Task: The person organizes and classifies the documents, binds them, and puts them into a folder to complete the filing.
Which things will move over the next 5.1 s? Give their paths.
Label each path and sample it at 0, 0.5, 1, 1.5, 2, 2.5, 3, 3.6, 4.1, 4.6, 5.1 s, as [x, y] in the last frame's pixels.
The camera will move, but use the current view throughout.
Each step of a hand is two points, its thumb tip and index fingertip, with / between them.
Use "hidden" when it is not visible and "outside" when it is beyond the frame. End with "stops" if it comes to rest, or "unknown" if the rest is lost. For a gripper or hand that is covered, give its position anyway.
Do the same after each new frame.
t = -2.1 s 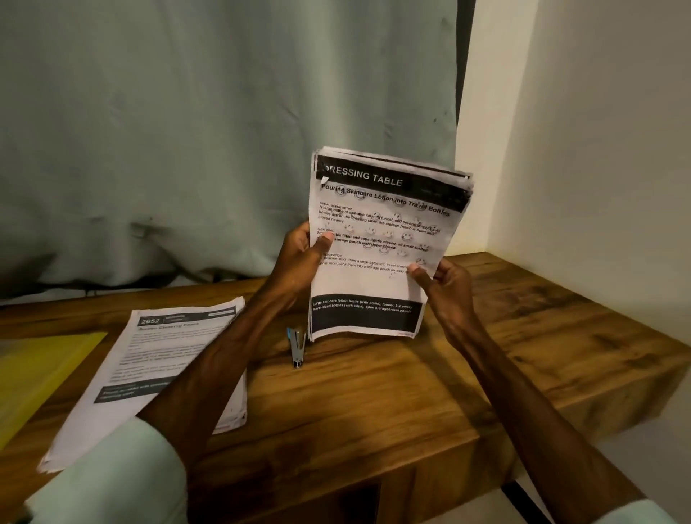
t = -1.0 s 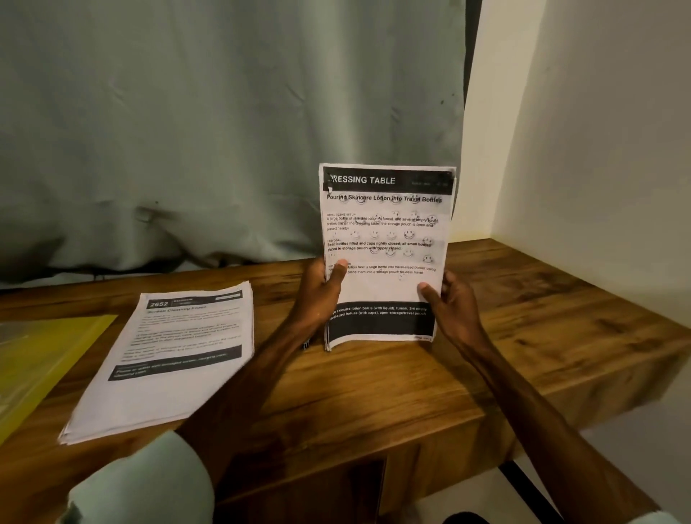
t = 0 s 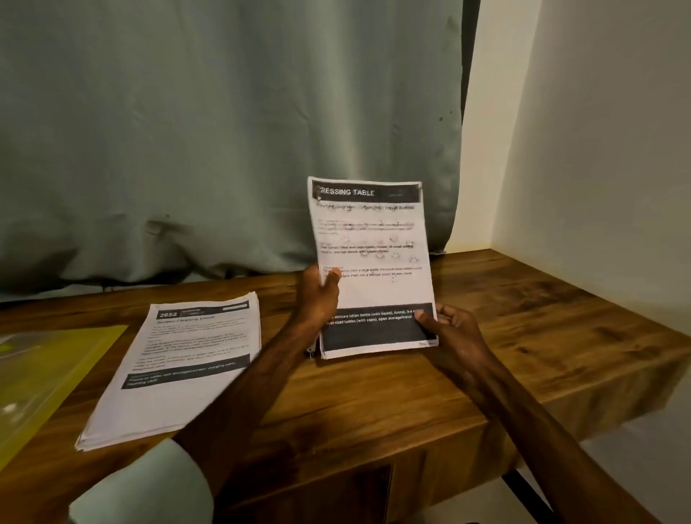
paper stack headed "Dressing Table": [373, 267] [360, 257] [379, 276] [396, 284] [403, 284] [402, 283] [403, 285] [401, 285] [395, 275] [392, 283] [390, 285]
left hand: [334, 268]/[338, 261] [330, 270]/[327, 262] [318, 267]/[307, 246] [339, 273]/[342, 269] [357, 283]/[354, 279] [355, 294]/[351, 290] [376, 299]/[368, 300] [360, 310]/[352, 303] [354, 305]/[347, 302] [353, 315]/[343, 307] [351, 320]/[344, 309]
right hand: [416, 314]/[416, 310] [401, 299]/[406, 285] [442, 279]/[448, 273] [448, 289]/[460, 280] [454, 288]/[461, 279] [446, 303]/[461, 287] [436, 309]/[442, 295] [444, 309]/[446, 300] [433, 317]/[437, 306] [439, 314]/[436, 321] [446, 312]/[451, 304]

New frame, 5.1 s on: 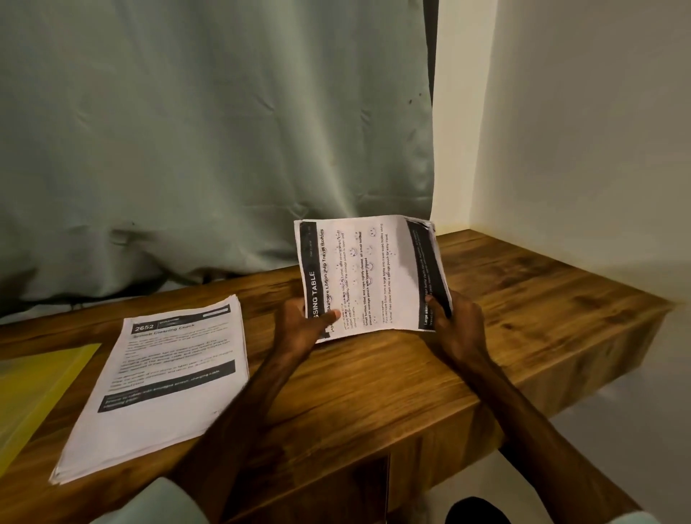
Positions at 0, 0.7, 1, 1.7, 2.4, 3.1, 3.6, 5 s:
paper stack headed "Dressing Table": [374, 276] [382, 267] [360, 268] [351, 261] [385, 296] [392, 290] [397, 286] [360, 322]
left hand: [337, 315]/[329, 304] [329, 296]/[325, 291] [346, 305]/[344, 302] [328, 301]/[327, 288] [336, 302]/[340, 303] [342, 341]/[344, 337] [339, 331]/[339, 326] [287, 292]/[291, 288]
right hand: [430, 297]/[435, 289] [429, 297]/[429, 304] [396, 305]/[398, 306] [410, 292]/[416, 283] [404, 304]/[404, 292] [409, 304]/[411, 293] [415, 300]/[418, 288] [383, 319]/[378, 306]

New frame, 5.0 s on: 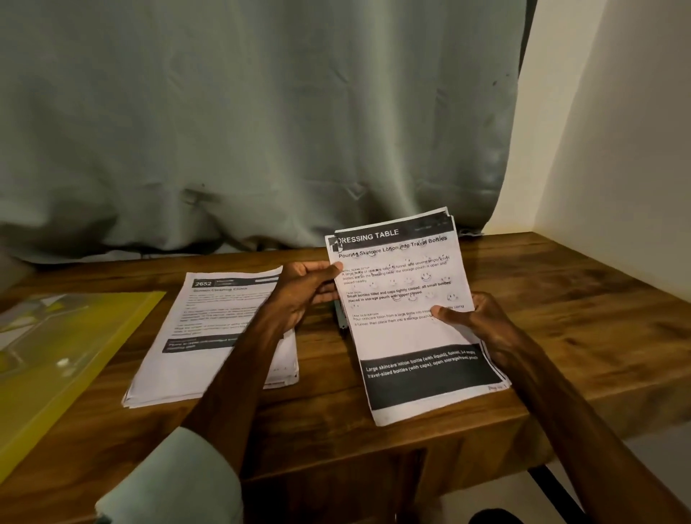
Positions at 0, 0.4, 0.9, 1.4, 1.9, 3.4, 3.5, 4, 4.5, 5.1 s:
paper stack headed "Dressing Table": [410, 310] [418, 280] [445, 253] [446, 254] [416, 252] [454, 278] [456, 279] [455, 281] [406, 346] [394, 357]
left hand: [341, 269]/[345, 266] [365, 272]/[372, 273] [401, 254]/[402, 256] [406, 254]/[406, 255] [384, 257]/[382, 256] [408, 282]/[401, 271] [409, 283]/[401, 272] [409, 279]/[399, 270] [372, 311]/[372, 294] [368, 273]/[362, 261]
right hand: [435, 312]/[431, 297] [443, 289]/[444, 277] [472, 265]/[476, 253] [470, 273]/[474, 267] [488, 304]/[477, 299] [518, 266]/[526, 262] [518, 272]/[528, 266] [517, 283]/[535, 278] [469, 321]/[461, 302] [386, 289]/[384, 288]

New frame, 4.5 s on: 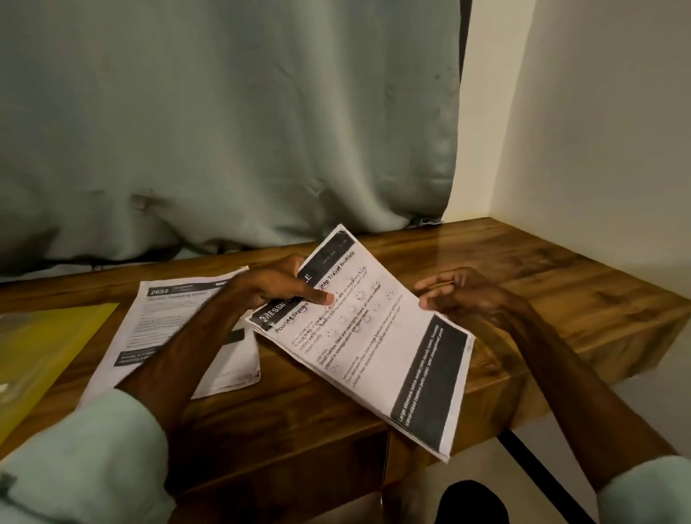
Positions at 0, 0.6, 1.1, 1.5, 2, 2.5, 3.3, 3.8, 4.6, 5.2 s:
paper stack headed "Dressing Table": [367, 335] [358, 347] [364, 354] [364, 360] [365, 362] [362, 363] [361, 361] [362, 362] [364, 355] [364, 353]
left hand: [331, 304]/[331, 287] [328, 267]/[321, 256] [331, 270]/[327, 257] [335, 258]/[333, 253] [333, 256]/[331, 261] [331, 263]/[337, 253] [331, 258]/[331, 256] [330, 254]/[330, 254] [335, 260]/[329, 250] [334, 260]/[333, 257]
right hand: [425, 306]/[417, 289] [346, 281]/[345, 281] [343, 287]/[339, 285] [334, 287]/[332, 288] [336, 280]/[332, 286] [337, 281]/[333, 287] [337, 279]/[333, 287] [337, 279]/[332, 285] [342, 272]/[337, 275] [344, 272]/[339, 276]

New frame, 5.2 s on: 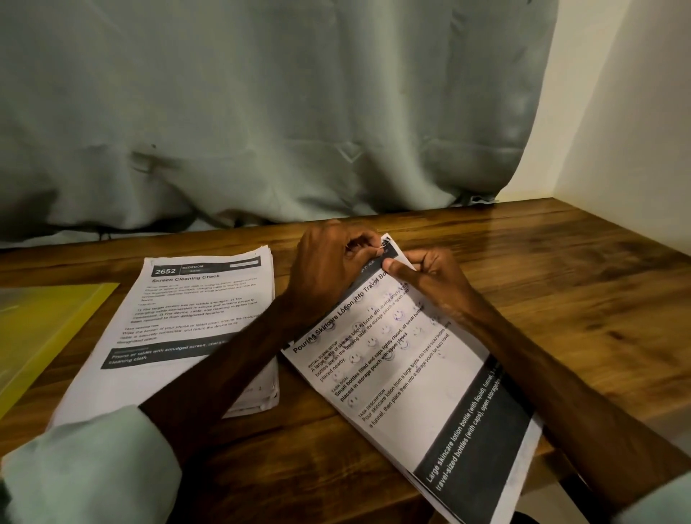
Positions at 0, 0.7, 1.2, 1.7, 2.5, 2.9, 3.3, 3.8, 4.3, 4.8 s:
left hand: [377, 249]/[376, 245] [377, 244]/[375, 234] [380, 238]/[380, 233] [385, 241]/[387, 230] [387, 244]/[385, 246] [380, 252]/[382, 245] [382, 248]/[380, 243] [381, 240]/[382, 242] [382, 241]/[381, 227] [394, 252]/[384, 227]
right hand: [388, 264]/[381, 269] [390, 263]/[383, 268] [390, 263]/[382, 269] [383, 265]/[377, 273] [382, 261]/[385, 278] [384, 264]/[391, 284] [384, 266]/[391, 286] [384, 267]/[382, 278] stops

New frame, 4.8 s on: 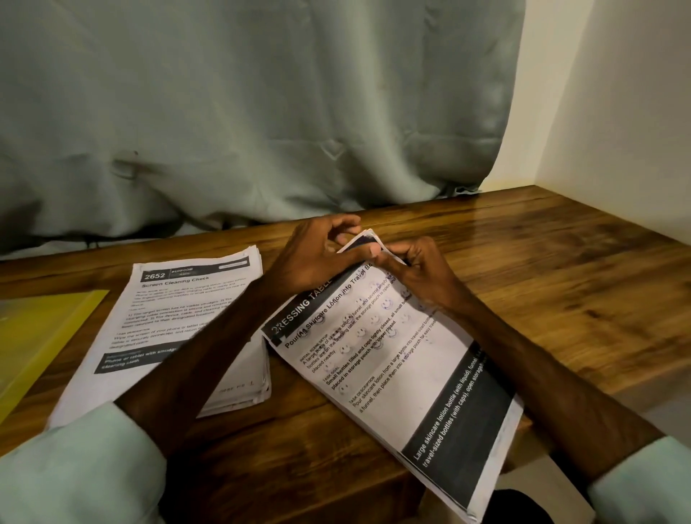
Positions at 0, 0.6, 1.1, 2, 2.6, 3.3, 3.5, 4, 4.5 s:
paper stack headed "Dressing Table": [393, 359] [386, 357] [385, 359] [402, 390] [404, 392] [393, 361] [396, 362] [398, 360] [400, 358]
small blue and metal stapler: hidden hidden hidden [327, 288] [311, 283] [396, 249] [394, 251] [376, 244] [367, 258]
left hand: [376, 244]/[366, 221] [354, 252]/[350, 249] [365, 240]/[358, 238] [337, 318]/[345, 300] [334, 313]/[343, 300] [352, 265]/[352, 256] [354, 273]/[352, 267] [351, 266]/[350, 262] [350, 266]/[348, 259]
right hand: [370, 254]/[372, 270] [374, 258]/[364, 255] [373, 259]/[363, 259] [369, 284]/[365, 273] [323, 286]/[337, 280] [401, 231]/[376, 241] [393, 230]/[375, 247] [381, 255]/[370, 235] [372, 268]/[359, 246]

